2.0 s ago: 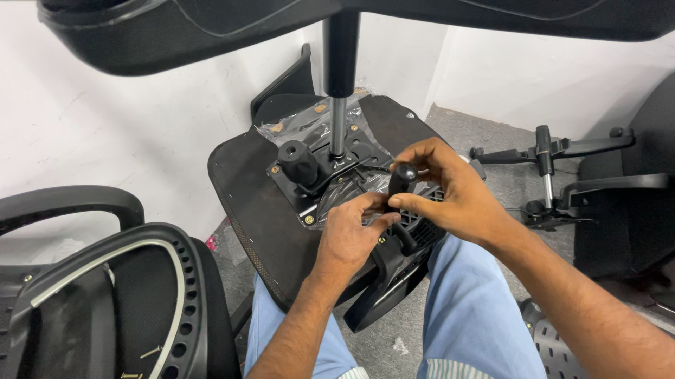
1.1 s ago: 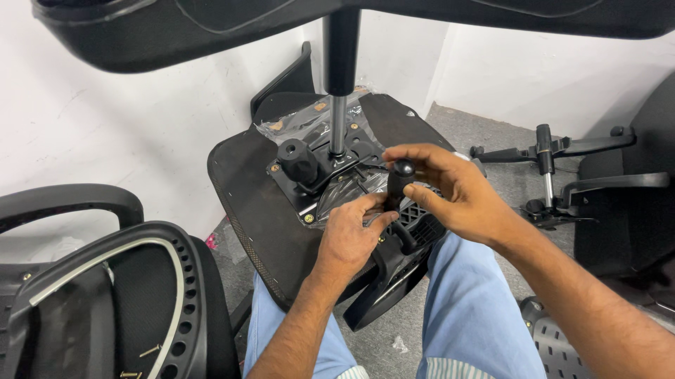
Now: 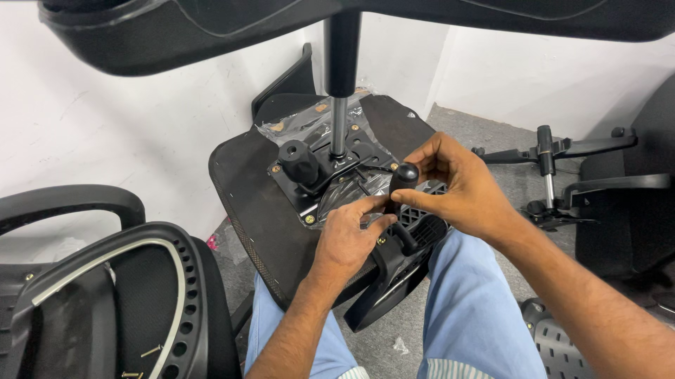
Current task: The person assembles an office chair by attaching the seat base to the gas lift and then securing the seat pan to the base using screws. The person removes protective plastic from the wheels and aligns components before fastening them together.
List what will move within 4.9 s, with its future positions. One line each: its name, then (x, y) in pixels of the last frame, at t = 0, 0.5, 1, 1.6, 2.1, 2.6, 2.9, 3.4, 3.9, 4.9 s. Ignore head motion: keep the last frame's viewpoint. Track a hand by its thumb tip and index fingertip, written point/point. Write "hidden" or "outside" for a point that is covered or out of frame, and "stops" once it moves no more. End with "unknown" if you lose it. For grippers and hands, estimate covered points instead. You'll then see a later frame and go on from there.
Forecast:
right hand: (398, 196)/(411, 169) (403, 196)/(388, 162) (393, 201)/(399, 157) (390, 201)/(410, 175) (402, 197)/(401, 168) (403, 197)/(385, 159) (391, 195)/(408, 168) (403, 193)/(389, 158) (394, 196)/(413, 168) (400, 196)/(388, 163)

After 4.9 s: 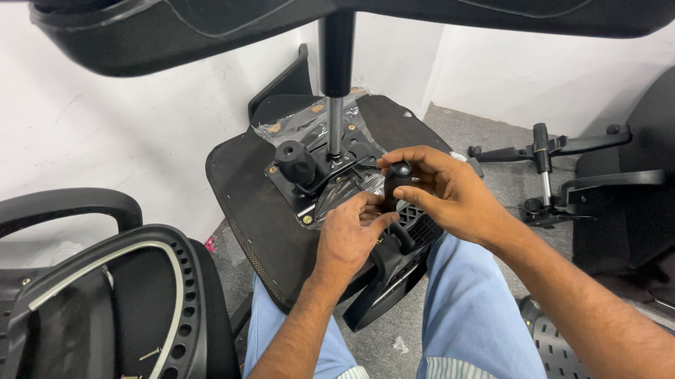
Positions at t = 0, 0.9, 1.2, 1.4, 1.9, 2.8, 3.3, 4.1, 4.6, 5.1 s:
left hand: (397, 217)/(385, 204) (396, 217)/(388, 202) (397, 215)/(388, 199) (399, 219)/(387, 202) (398, 222)/(387, 201) (394, 220)/(384, 206) (401, 205)/(385, 194) (405, 207)/(387, 190) (396, 201)/(380, 190) (399, 200)/(385, 190)
right hand: (399, 195)/(387, 162) (394, 195)/(406, 166) (396, 192)/(394, 159) (398, 196)/(386, 164) (388, 197)/(401, 171) (390, 196)/(385, 164) (388, 188)/(399, 158) (388, 195)/(384, 171) (392, 198)/(372, 164) (394, 193)/(382, 163)

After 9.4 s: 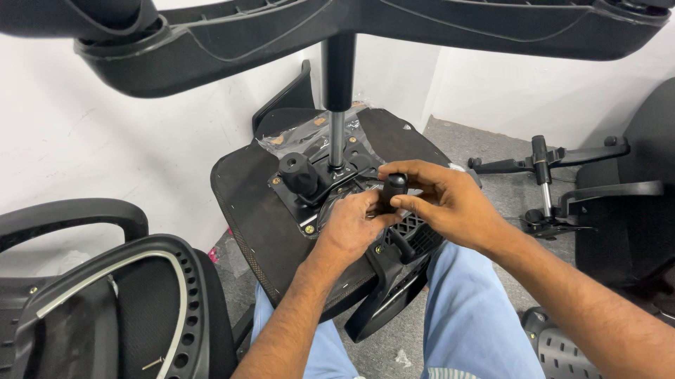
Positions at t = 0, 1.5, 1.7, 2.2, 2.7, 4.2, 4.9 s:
black-handled screwdriver: (393, 192) (393, 195) (394, 193) (389, 196) (393, 196) (357, 222) (378, 257)
left hand: (400, 216)/(393, 209) (396, 221)/(388, 209) (397, 218)/(390, 205) (403, 220)/(390, 207) (399, 215)/(396, 209) (381, 236)/(367, 226) (408, 280)/(369, 250)
right hand: (397, 202)/(384, 170) (389, 205)/(391, 172) (389, 203)/(389, 172) (397, 205)/(379, 176) (394, 208)/(385, 176) (442, 223)/(411, 180) (429, 232)/(417, 202)

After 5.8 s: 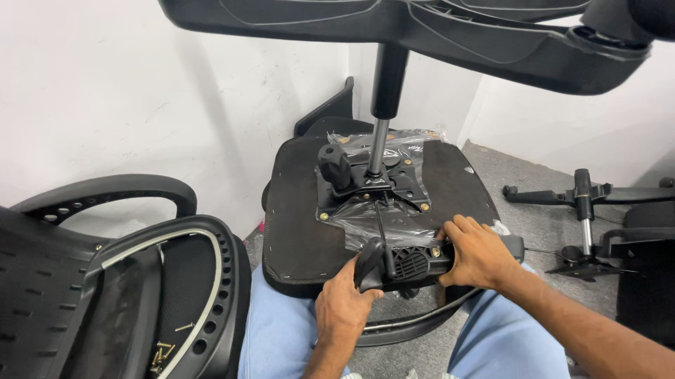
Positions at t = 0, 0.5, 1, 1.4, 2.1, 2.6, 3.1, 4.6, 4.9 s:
black-handled screwdriver: (367, 267) (347, 253) (329, 234) (323, 226) (304, 236) (324, 261) (340, 253) (295, 225) (290, 230)
black office chair seat with gas lift and wheeled base: (373, 195) (380, 190) (383, 182) (383, 182) (384, 184) (381, 186) (383, 188) (390, 194) (377, 196)
left hand: (384, 295)/(363, 255) (363, 282)/(346, 261) (344, 264)/(328, 250) (335, 253)/(321, 239) (340, 239)/(304, 238) (359, 248)/(337, 252) (372, 248)/(340, 252) (326, 223)/(314, 222) (313, 235)/(303, 235)
right hand: (444, 277)/(442, 237) (432, 285)/(439, 242) (407, 278)/(425, 242) (394, 274)/(416, 238) (365, 278)/(391, 246) (368, 255)/(385, 246) (483, 207)/(513, 198) (470, 252)/(484, 267) (505, 217)/(517, 224)

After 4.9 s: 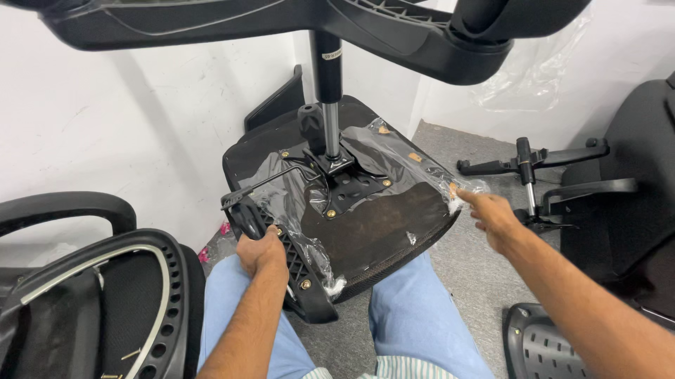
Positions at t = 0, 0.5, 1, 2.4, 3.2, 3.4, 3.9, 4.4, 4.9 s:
black-handled screwdriver: (251, 225) (250, 230) (249, 226) (277, 206) (320, 252) (296, 249) (256, 248) (242, 250) (225, 257)
black office chair seat with gas lift and wheeled base: (335, 184) (334, 185) (338, 183) (357, 184) (354, 186) (345, 185) (323, 193) stops
left hand: (275, 228)/(264, 230) (268, 232)/(259, 230) (264, 228)/(261, 225) (277, 223)/(265, 208) (338, 258)/(311, 240) (313, 255)/(288, 238) (275, 253)/(247, 246) (271, 253)/(237, 258) (260, 254)/(243, 267)
right hand: (458, 194)/(470, 200) (431, 173)/(442, 193) (424, 170)/(443, 194) (449, 204)/(454, 231) (447, 209)/(436, 233) (431, 214)/(419, 236) (397, 230)/(391, 262) (406, 217)/(412, 253) (401, 203)/(403, 224)

